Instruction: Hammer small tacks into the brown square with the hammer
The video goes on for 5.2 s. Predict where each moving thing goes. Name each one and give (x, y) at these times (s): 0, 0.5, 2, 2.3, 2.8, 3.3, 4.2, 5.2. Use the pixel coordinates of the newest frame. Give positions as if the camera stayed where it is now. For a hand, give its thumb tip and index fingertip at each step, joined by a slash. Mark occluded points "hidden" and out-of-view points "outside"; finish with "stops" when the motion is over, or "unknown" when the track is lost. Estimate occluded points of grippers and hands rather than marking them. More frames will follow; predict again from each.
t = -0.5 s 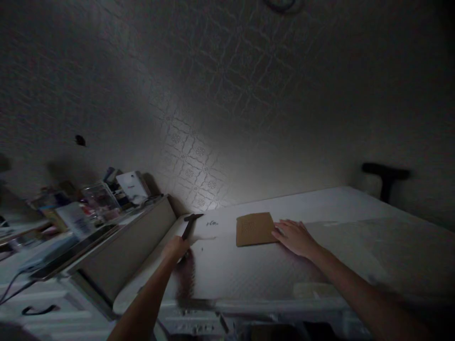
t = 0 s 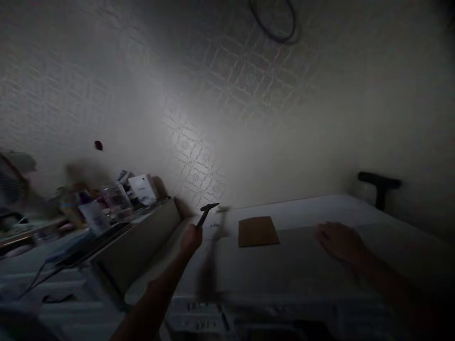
dark hammer: (201, 221) (269, 219) (299, 226) stops
left hand: (200, 228)/(198, 232) (269, 226)/(264, 227) (312, 240)/(299, 237) (246, 230)/(246, 229) (205, 233)/(206, 230) (210, 228)/(211, 228) (245, 227)/(246, 227) (247, 233)/(249, 233)
right hand: (319, 234)/(319, 229) (318, 234)/(319, 230) (319, 234)/(319, 229) (316, 229)/(314, 223) (260, 230)/(258, 224) (262, 231)/(259, 226) (279, 222)/(278, 217) (296, 224)/(300, 220)

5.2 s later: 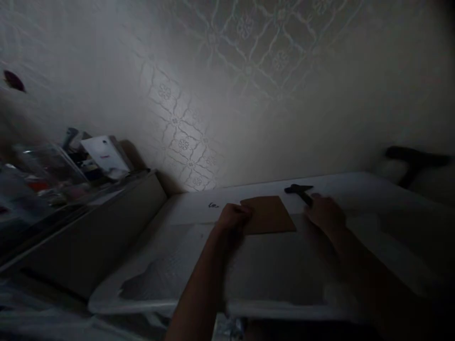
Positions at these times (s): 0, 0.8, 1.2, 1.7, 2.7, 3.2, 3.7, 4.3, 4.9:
dark hammer: (318, 210) (288, 201) (287, 208) stops
left hand: (251, 216)/(252, 216) (250, 220)/(247, 210) stops
right hand: (309, 205)/(312, 201) (285, 206)/(277, 195) (281, 211)/(269, 200) stops

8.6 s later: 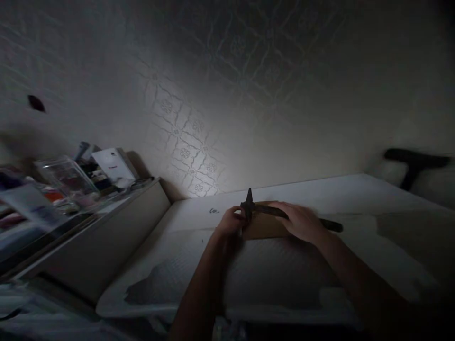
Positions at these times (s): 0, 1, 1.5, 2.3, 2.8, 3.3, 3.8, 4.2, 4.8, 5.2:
dark hammer: (283, 213) (283, 212) (283, 212) (304, 204) (316, 208) (316, 209) (321, 217) stops
left hand: (248, 226)/(246, 213) (248, 226)/(246, 212) (248, 226)/(247, 213) (251, 225)/(249, 212) (253, 219)/(249, 213) (233, 211)/(233, 208) (211, 213)/(210, 210) (209, 215)/(210, 214) stops
right hand: (279, 216)/(266, 205) (279, 217)/(266, 205) (280, 217)/(266, 205) (301, 206)/(296, 197) (311, 208)/(309, 202) (311, 207)/(311, 201) (270, 220)/(268, 208) (270, 221)/(268, 212) stops

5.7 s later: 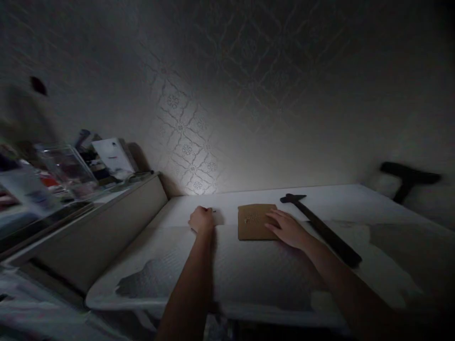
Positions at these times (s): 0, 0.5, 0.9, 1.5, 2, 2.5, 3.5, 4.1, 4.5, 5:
dark hammer: (316, 224) (316, 224) (316, 224) (316, 224) (316, 224) (316, 224) (316, 224) (316, 222) (317, 219) (286, 211)
small metal tack: hidden (220, 207) (231, 208) hidden hidden hidden hidden hidden hidden hidden
left hand: (211, 210)/(206, 212) (223, 204)/(224, 202) (235, 206)/(237, 206) (252, 220)/(254, 218) (251, 221)/(253, 221) (252, 219)/(253, 220) (251, 220)/(251, 221) (249, 222)/(250, 221) stops
right hand: (267, 224)/(265, 215) (266, 224)/(266, 215) (267, 224)/(266, 215) (267, 224)/(266, 216) (267, 224)/(265, 215) (267, 224)/(266, 215) (267, 225)/(266, 216) (297, 213)/(298, 205) (307, 214)/(309, 212) (284, 213)/(276, 205)

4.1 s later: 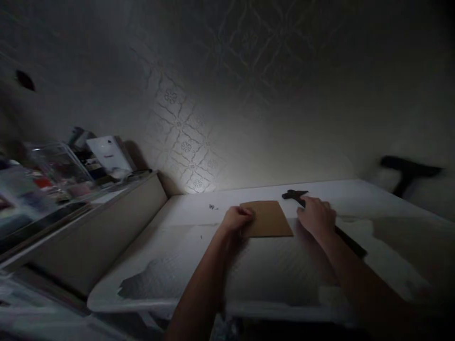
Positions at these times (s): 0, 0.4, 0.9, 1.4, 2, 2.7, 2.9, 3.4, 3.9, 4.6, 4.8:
dark hammer: (319, 217) (319, 214) (289, 207) (287, 209) stops
right hand: (299, 209)/(299, 201) (309, 209)/(310, 208) (287, 209)/(278, 201) (284, 214)/(273, 204) stops

